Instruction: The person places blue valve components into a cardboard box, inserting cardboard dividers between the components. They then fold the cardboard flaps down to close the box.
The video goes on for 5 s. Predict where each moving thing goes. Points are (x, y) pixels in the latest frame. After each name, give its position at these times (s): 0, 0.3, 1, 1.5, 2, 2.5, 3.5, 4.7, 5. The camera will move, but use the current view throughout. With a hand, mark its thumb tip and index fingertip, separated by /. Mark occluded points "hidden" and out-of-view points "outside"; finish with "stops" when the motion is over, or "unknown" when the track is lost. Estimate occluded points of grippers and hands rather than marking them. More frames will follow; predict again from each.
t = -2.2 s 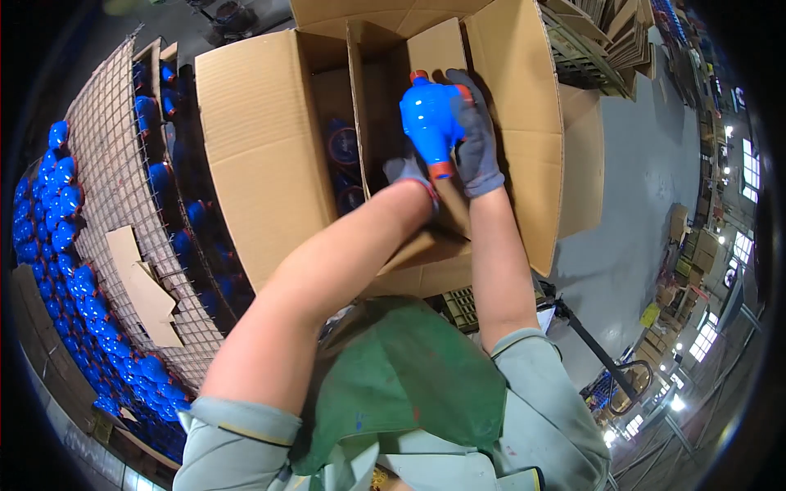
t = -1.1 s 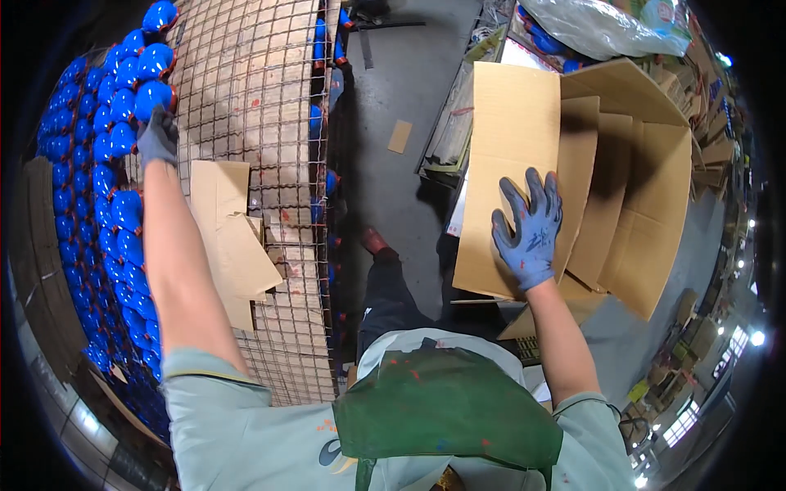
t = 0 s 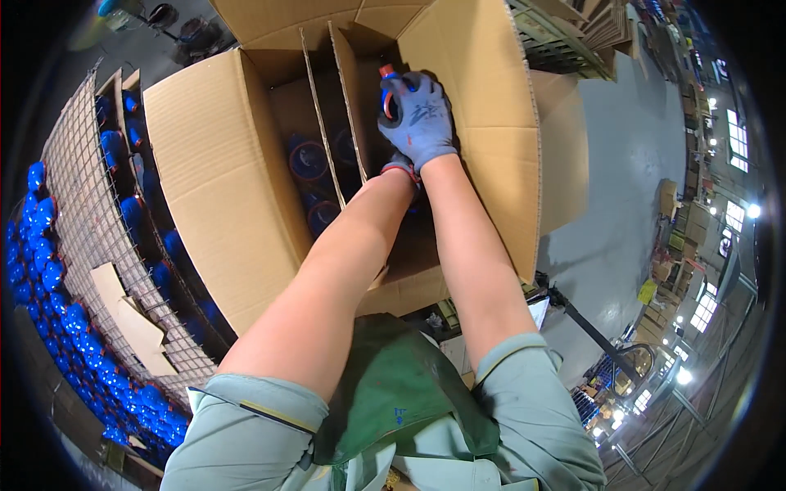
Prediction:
blue valve body with red ends: (392, 96) (393, 105) (395, 126) (397, 139) (397, 139) (397, 139) hidden hidden hidden
blue valve body with red ends: hidden hidden hidden hidden hidden hidden hidden (216, 146) (321, 75)
small stack of cardboard pieces: (139, 327) (139, 327) (114, 325) (307, 263) (364, 220) (358, 220) (299, 180) (95, 268) (95, 268)
long cardboard divider: (352, 108) (378, 112) stops
left hand: (423, 171)/(422, 160) (404, 258)/(420, 232) (131, 323)/(105, 336) (259, 250)/(254, 197) (310, 152)/(308, 150) (357, 118)/(352, 114) (283, 169)/(289, 90) (172, 211)/(191, 161) (268, 232)/(282, 194)
right hand: (387, 120)/(386, 80) (400, 119)/(403, 110) (389, 199)/(392, 174) (316, 247)/(292, 228) (381, 212)/(373, 194) (386, 207)/(369, 197) (307, 140)/(320, 99) (222, 100)/(241, 78) (310, 81)/(332, 49)

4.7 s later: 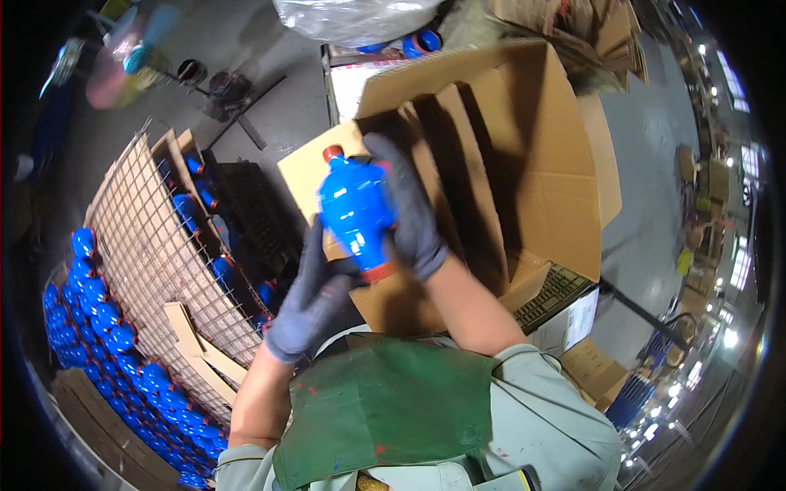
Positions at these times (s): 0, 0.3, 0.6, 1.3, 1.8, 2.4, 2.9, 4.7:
blue valve body with red ends: (357, 211) (414, 133) (412, 137) (406, 149) (401, 161) hidden hidden hidden
blue valve body with red ends: hidden hidden hidden (142, 327) (475, 161) hidden hidden hidden
blue valve body with red ends: hidden hidden hidden hidden hidden hidden (108, 314) (442, 115)
long cardboard divider: (424, 160) (424, 160) (424, 160) (424, 160) (444, 190) (387, 188) (433, 177) (433, 177)
long cardboard divider: (473, 178) (473, 178) (473, 178) (473, 178) (473, 178) (473, 178) (473, 178) (400, 176)
left hand: (346, 275)/(333, 225) (404, 277)/(416, 245) (362, 294)/(364, 265) (144, 345)/(150, 343) (443, 289)/(470, 266) (431, 215)/(435, 201) (109, 297)/(98, 325) (449, 171)/(448, 154)
right hand: (384, 178)/(365, 146) (409, 141)/(429, 113) (383, 161)/(377, 145) (376, 204)/(392, 157) (523, 139)/(466, 121) (412, 148)/(403, 125) (378, 221)/(360, 183) (441, 134)/(437, 107)

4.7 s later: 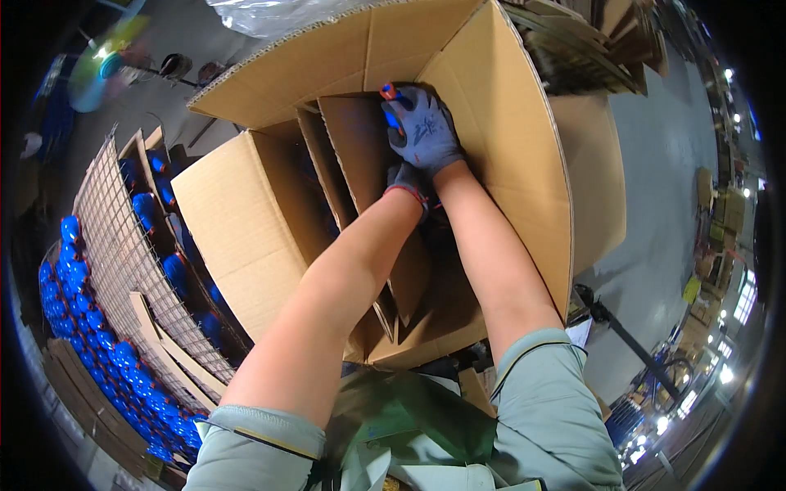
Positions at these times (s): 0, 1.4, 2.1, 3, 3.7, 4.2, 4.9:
blue valve body with red ends: (394, 112) hidden hidden hidden (417, 134) stops
blue valve body with red ends: hidden (207, 407) (264, 356) (377, 237) (357, 296) stops
blue valve body with red ends: hidden (216, 436) (215, 425) (252, 417) (406, 360) hidden hidden
long cardboard divider: (365, 178) hidden hidden (395, 218) stops
left hand: (419, 175)/(421, 156) (196, 413)/(203, 403) (205, 429)/(212, 415) (230, 425)/(239, 387) (394, 414)/(386, 371) (175, 375)/(172, 368) (148, 358)/(126, 355)
right hand: (392, 134)/(387, 102) (219, 397)/(198, 383) (232, 382)/(226, 324) (362, 244)/(371, 214) (457, 377)/(450, 325) (443, 198)/(432, 195) (336, 272)/(335, 235)

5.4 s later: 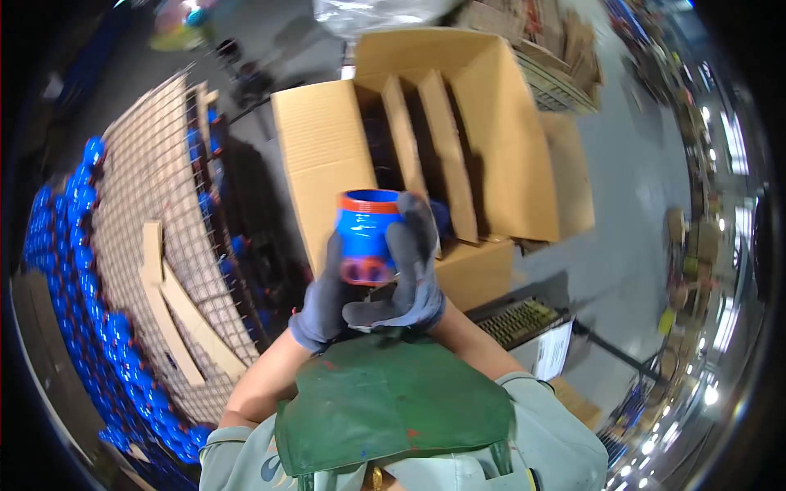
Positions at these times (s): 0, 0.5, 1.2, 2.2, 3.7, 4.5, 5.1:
blue valve body with red ends: (370, 236) (462, 229) hidden (472, 212) stops
small stack of cardboard pieces: (152, 252) (152, 252) (145, 222) hidden hidden hidden hidden
thick stack of cardboard pieces: hidden hidden hidden hidden (362, 36) (365, 18) (412, 212)
left hand: (334, 239)/(374, 231) (417, 289)/(419, 264) (150, 234)/(142, 233) (416, 177)/(435, 175) (375, 19)/(376, 19) (330, 23)/outside (385, 169)/(381, 144)
right hand: (362, 277)/(399, 212) (451, 183)/(457, 171) (487, 171)/(487, 161) (407, 204)/(411, 182) (413, 274)/(416, 254) (427, 208)/(444, 170) (413, 221)/(396, 178)

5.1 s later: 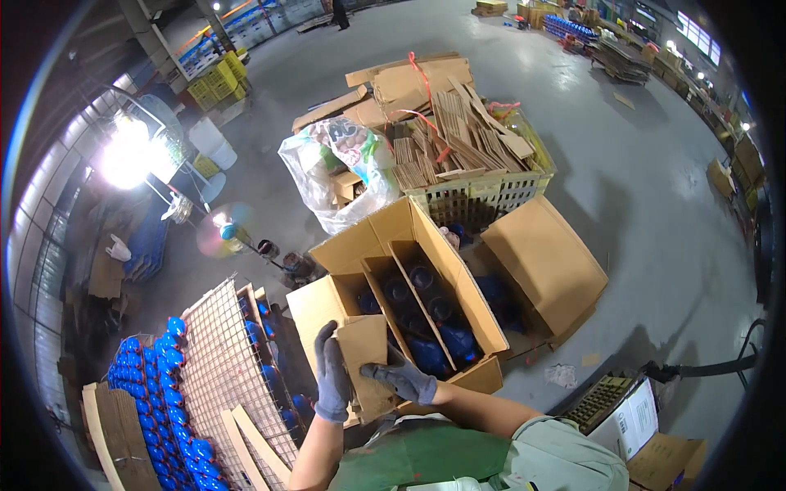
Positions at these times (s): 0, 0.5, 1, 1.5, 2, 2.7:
thick stack of cardboard pieces: (366, 365) (358, 379) (414, 405) (447, 400) (433, 420) (275, 400)
left hand: (330, 344)/(334, 327) (379, 403)/(344, 372) (395, 401)/(403, 396) (467, 307)/(464, 306) (431, 328)/(433, 324) (269, 394)/(269, 392)
right hand: (363, 371)/(358, 343) (370, 402)/(362, 355) (425, 387)/(409, 359) (476, 375)/(469, 358) (449, 392)/(442, 370) (335, 354)/(331, 319)

